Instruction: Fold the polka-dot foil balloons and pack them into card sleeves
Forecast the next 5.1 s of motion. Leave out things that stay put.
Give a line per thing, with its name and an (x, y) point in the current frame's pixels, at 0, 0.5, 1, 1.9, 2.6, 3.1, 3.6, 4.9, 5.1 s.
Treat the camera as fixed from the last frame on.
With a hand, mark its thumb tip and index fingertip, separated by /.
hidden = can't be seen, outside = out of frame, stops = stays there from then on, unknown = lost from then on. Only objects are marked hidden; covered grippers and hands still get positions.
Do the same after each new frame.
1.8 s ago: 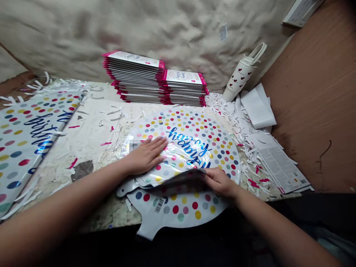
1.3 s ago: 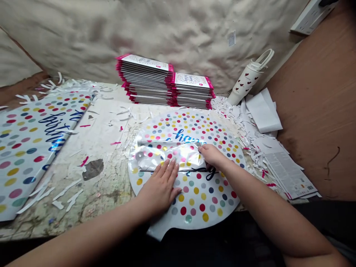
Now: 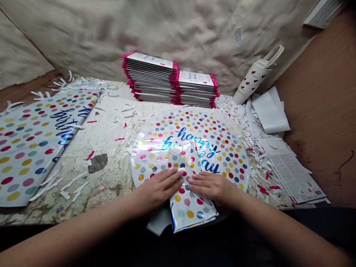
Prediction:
polka-dot foil balloon: (189, 194) (183, 160) (176, 160) (179, 155) (158, 154) (226, 141) hidden hidden hidden
white and pink card sleeve: (293, 176) (293, 176) (293, 176) (297, 177) (201, 168) (201, 165) (181, 197) (183, 187) (185, 181)
left hand: (170, 192)/(185, 184) (175, 163)/(169, 168) (165, 168)/(164, 170) (175, 163)/(175, 157) (153, 162)/(157, 159) (204, 207)/(208, 183) (192, 175)/(197, 172) (195, 164)/(198, 164) (193, 152)/(194, 140)
right hand: (200, 194)/(187, 191) (193, 150)/(191, 145) (175, 163)/(177, 146) (292, 205)/(297, 186) (186, 197)/(188, 164) (231, 143)/(230, 140) unknown

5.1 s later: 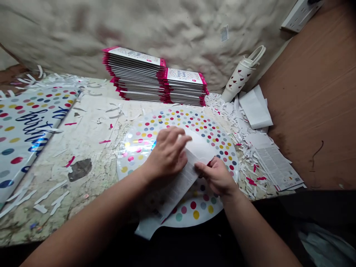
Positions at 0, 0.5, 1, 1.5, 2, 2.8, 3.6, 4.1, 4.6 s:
white and pink card sleeve: (177, 182) (196, 185) (187, 175) (186, 171) (199, 185) (187, 171) (181, 170) (173, 157) (172, 154)
left hand: (184, 151)/(185, 139) (177, 170)/(172, 180) (179, 176)/(173, 184) (180, 178)/(178, 183) (185, 178)/(183, 182) (173, 178)/(170, 179) (157, 192)/(169, 184) (167, 184)/(162, 187) (163, 185)/(162, 194)
right hand: (200, 162)/(197, 151) (197, 151)/(193, 150) (185, 168)/(181, 170) (190, 169)/(189, 174) (191, 175)/(184, 178) (232, 167)/(233, 169) (188, 184)/(176, 173) (187, 181)/(189, 186) (182, 176)/(173, 167)

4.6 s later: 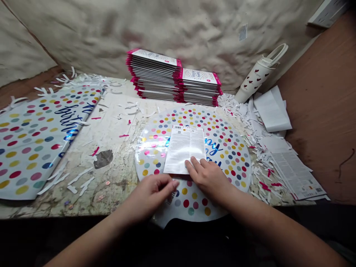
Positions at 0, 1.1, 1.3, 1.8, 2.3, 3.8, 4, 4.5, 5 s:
polka-dot foil balloon: (211, 152) (211, 152) (211, 152) (211, 152) (211, 152) (194, 154) (197, 151) (190, 156) (192, 132)
white and pink card sleeve: (185, 151) (185, 149) (233, 153) (158, 51) (156, 56) stops
left hand: (177, 178)/(175, 187) (174, 166)/(173, 154) (188, 165)/(199, 150) (149, 53)/(156, 50) (185, 116)/(187, 119) (169, 188)/(181, 180) (151, 174)/(158, 149) (151, 186)/(169, 179) (153, 131)/(151, 139)
right hand: (194, 172)/(185, 162) (219, 184)/(224, 173) (236, 161)/(237, 145) (246, 145)/(243, 137) (223, 210)/(209, 195) (202, 186)/(199, 190) (210, 187)/(205, 187) (246, 184)/(233, 169) (234, 132)/(234, 136)

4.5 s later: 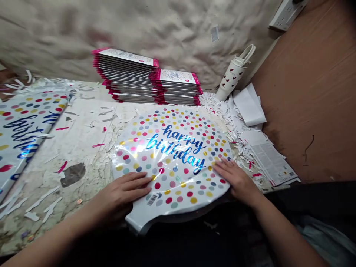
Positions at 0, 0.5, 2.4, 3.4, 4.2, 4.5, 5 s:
polka-dot foil balloon: (174, 159) (171, 132) (138, 133) (126, 128) (163, 160) (155, 172) (165, 180)
left hand: (132, 198)/(152, 188) (131, 138)/(130, 147) (160, 177)/(162, 174) (116, 151)/(119, 142) (177, 166)/(182, 152) (141, 166)/(148, 151) (180, 169)/(185, 152)
right hand: (230, 180)/(216, 167) (214, 130)/(215, 134) (139, 159)/(125, 145) (175, 159)/(163, 156) (195, 167)/(195, 174) (186, 169)/(183, 168) (194, 183)/(190, 182)

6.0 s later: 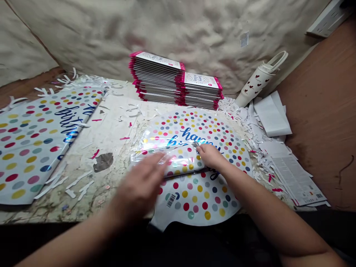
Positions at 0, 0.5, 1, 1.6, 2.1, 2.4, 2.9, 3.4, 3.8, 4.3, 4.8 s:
polka-dot foil balloon: (174, 161) (169, 160) (190, 190) (188, 160) (181, 159) (180, 157) (185, 151) (187, 142) (173, 117) (213, 180) (235, 144)
white and pink card sleeve: (295, 178) (295, 178) (295, 178) (295, 178) (295, 178) (295, 178) (295, 178) (296, 177) (280, 162) (210, 145) (195, 184)
left hand: (157, 176)/(171, 157) (181, 198)/(179, 173) (177, 194)/(192, 182) (178, 161)/(172, 169) (176, 159)/(172, 166) (175, 192)/(185, 176) (186, 166)/(177, 168) (182, 157)/(183, 154) (168, 139)/(170, 135) (193, 173)/(199, 173) (182, 213)/(192, 212)
right hand: (196, 146)/(199, 154) (201, 169)/(193, 160) (208, 184)/(216, 159) (200, 153)/(198, 159) (182, 161)/(181, 147) (182, 160)/(181, 145) (182, 160)/(183, 142) (294, 212)/(298, 191) (269, 185)/(261, 175) (226, 183)/(205, 155) (237, 144)/(234, 142)

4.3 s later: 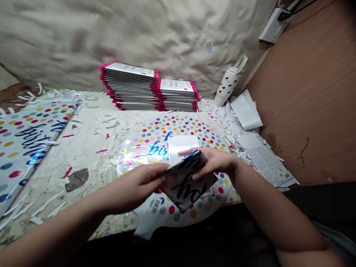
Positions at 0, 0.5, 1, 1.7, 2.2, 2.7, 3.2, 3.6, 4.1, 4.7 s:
polka-dot foil balloon: (188, 180) (212, 142) (201, 154) (197, 167) hidden hidden hidden hidden hidden hidden
white and pink card sleeve: (184, 147) (174, 187) (167, 203) (166, 200) (173, 182) (180, 193) (173, 196) (178, 198) (181, 213) (180, 208)
left hand: (167, 176)/(175, 176) (162, 218)/(173, 216) (183, 167)/(184, 166) (181, 168)/(182, 168) (176, 159)/(178, 159) (166, 173)/(166, 175) (162, 187)/(158, 196) (167, 193)/(164, 207) (176, 212)/(171, 235) (172, 207)/(168, 223)
right hand: (198, 180)/(182, 157) (213, 143)/(211, 141) (205, 155)/(207, 155) (189, 156)/(193, 153) (191, 161)/(190, 148) (194, 149)/(192, 148) (168, 181)/(162, 183) (173, 188)/(165, 187) (182, 200)/(174, 201) (180, 193)/(175, 198)

